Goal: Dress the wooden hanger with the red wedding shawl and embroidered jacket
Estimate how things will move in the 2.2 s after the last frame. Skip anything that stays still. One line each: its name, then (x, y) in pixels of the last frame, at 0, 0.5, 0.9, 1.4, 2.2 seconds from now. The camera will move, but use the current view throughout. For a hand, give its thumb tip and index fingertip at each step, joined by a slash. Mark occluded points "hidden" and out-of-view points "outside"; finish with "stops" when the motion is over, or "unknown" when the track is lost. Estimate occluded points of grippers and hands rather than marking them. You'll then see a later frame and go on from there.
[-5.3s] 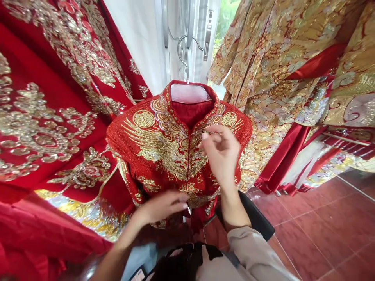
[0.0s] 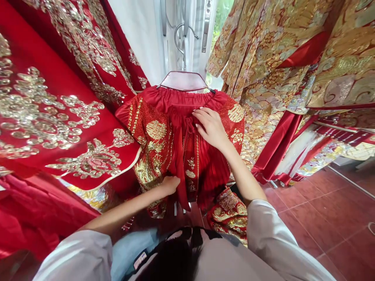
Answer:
right hand: (197, 124)/(191, 115) (196, 131)/(193, 122) (203, 155)/(206, 157) (211, 240)/(204, 222) (194, 157)/(192, 160)

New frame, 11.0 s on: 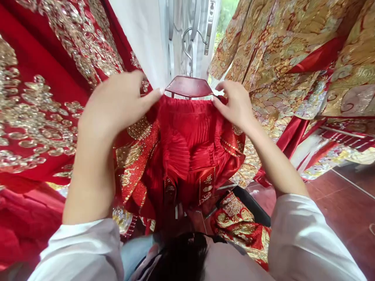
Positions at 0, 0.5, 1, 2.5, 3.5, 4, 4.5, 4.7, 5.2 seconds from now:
red pleated shawl with gold embroidered panels: (185, 156) (187, 150) (190, 148) (189, 148) (191, 148) (189, 147) (184, 148) stops
right hand: (210, 99)/(211, 96) (203, 92)/(210, 102) (207, 94)/(205, 96) (230, 94)/(233, 106) (253, 152)/(245, 148) (234, 122)/(233, 116) (228, 95)/(220, 99) (226, 98)/(221, 100) (220, 91)/(233, 103)

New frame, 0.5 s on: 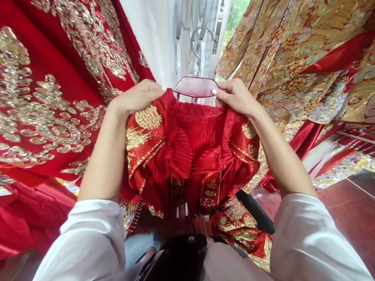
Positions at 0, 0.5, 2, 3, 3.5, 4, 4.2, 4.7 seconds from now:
right hand: (208, 93)/(215, 103) (212, 96)/(210, 97) (237, 96)/(239, 108) (259, 157)/(251, 152) (240, 124)/(239, 118) (235, 96)/(226, 100) (233, 100)/(227, 102) (226, 92)/(240, 105)

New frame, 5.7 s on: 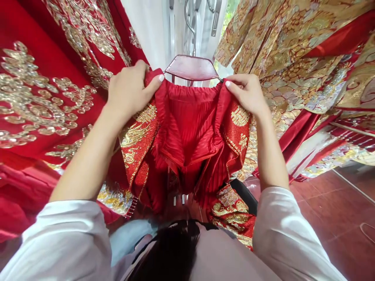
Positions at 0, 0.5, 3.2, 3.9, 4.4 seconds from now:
red pleated shawl with gold embroidered panels: (187, 140) (186, 140) (185, 140) (184, 149) (185, 144)
left hand: (159, 81)/(144, 81) (168, 149)/(166, 151) (138, 62)/(127, 85) (129, 109)/(117, 98) (115, 91)/(136, 111)

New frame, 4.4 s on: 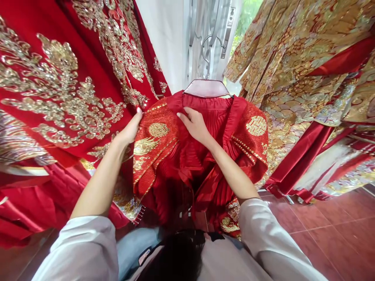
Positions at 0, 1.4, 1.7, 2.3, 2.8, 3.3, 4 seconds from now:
red pleated shawl with gold embroidered panels: (196, 152) (196, 146) (198, 147) (207, 145) (203, 148) (202, 143) (197, 144)
left hand: (142, 106)/(155, 122) (206, 111)/(205, 101) (231, 96)/(228, 92) (230, 95)/(228, 94) (229, 94)/(229, 92) (236, 94)/(233, 91) (179, 98)/(180, 96)
right hand: (177, 114)/(179, 119) (219, 143)/(225, 143) (242, 124)/(237, 125) (269, 89)/(276, 83) (260, 110)/(249, 94) (274, 94)/(268, 74) (241, 127)/(241, 133)

